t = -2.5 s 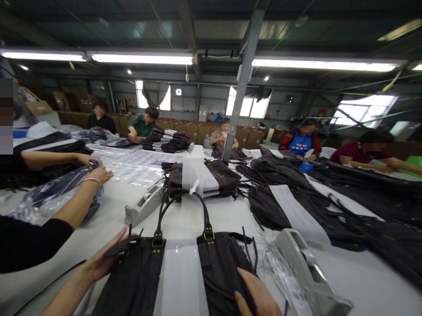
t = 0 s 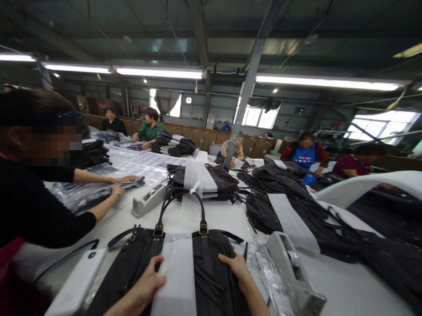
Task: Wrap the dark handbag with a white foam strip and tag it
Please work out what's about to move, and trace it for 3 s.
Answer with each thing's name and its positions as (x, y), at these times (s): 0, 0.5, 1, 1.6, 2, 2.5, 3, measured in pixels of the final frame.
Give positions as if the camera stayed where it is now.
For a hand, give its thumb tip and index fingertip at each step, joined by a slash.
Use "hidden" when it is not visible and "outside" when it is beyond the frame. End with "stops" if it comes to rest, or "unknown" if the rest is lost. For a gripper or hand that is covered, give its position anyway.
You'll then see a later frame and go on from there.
dark handbag with white foam wrap: (177, 276) (173, 287) (173, 286) (176, 282) (182, 277) (192, 262) (202, 268)
left hand: (166, 278)/(163, 259) (166, 275)/(162, 264) (162, 285)/(160, 261) (193, 249)/(188, 249) (233, 264)/(229, 269) (222, 244)/(217, 253) (227, 238)/(217, 246)
right hand: (220, 255)/(221, 251) (219, 255)/(221, 252) (221, 258)/(225, 248) (260, 295)/(261, 312) (261, 302)/(249, 315) (231, 276)/(231, 289) unknown

